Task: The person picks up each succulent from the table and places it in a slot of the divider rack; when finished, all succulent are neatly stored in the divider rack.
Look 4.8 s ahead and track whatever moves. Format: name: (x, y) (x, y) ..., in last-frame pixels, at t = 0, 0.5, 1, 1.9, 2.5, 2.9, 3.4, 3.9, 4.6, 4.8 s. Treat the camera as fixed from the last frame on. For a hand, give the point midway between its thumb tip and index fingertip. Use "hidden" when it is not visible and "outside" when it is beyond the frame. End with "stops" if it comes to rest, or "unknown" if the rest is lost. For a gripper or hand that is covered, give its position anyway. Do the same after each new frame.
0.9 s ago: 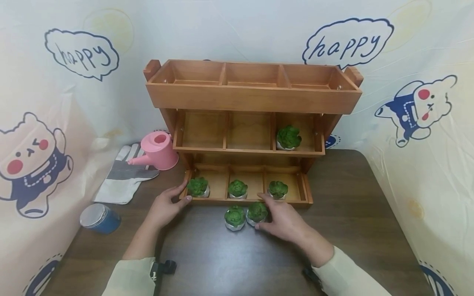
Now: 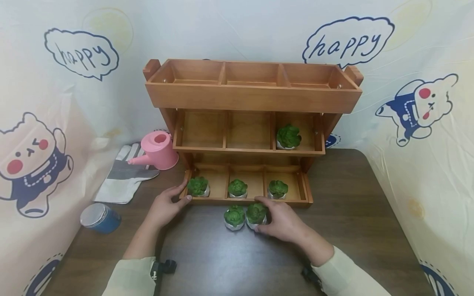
green succulent in white pot: (256, 215) (257, 209) (256, 199) (248, 176) (246, 161) (244, 148) (241, 138) (240, 135) stops
right hand: (249, 214) (250, 207) (249, 200) (242, 177) (240, 162) (238, 149) (235, 140) (235, 136) (233, 139) (235, 140)

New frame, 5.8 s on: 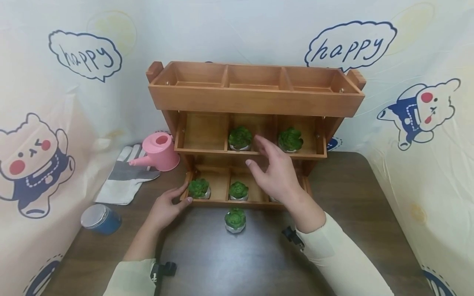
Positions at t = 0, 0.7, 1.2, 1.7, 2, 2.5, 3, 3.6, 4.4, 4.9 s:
green succulent in white pot: (236, 220) (236, 220) (236, 220) (236, 220) (236, 220) (236, 220) (235, 221) (231, 222) (215, 203) (207, 190)
right hand: (244, 149) (249, 160) (245, 173) (237, 196) (232, 207) (227, 218) (224, 220) (219, 218) (205, 202) (199, 188)

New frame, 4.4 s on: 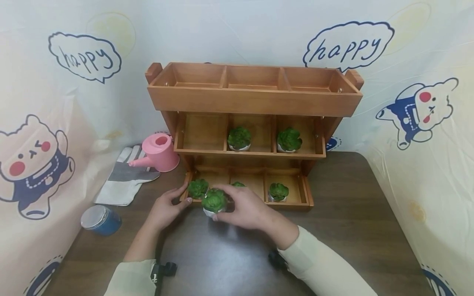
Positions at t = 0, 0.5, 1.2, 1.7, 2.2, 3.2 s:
green succulent in white pot: (214, 203) (206, 190) (196, 165) (189, 151) (187, 139) hidden
right hand: (205, 202) (198, 189) (188, 164) (181, 149) (181, 138) unknown

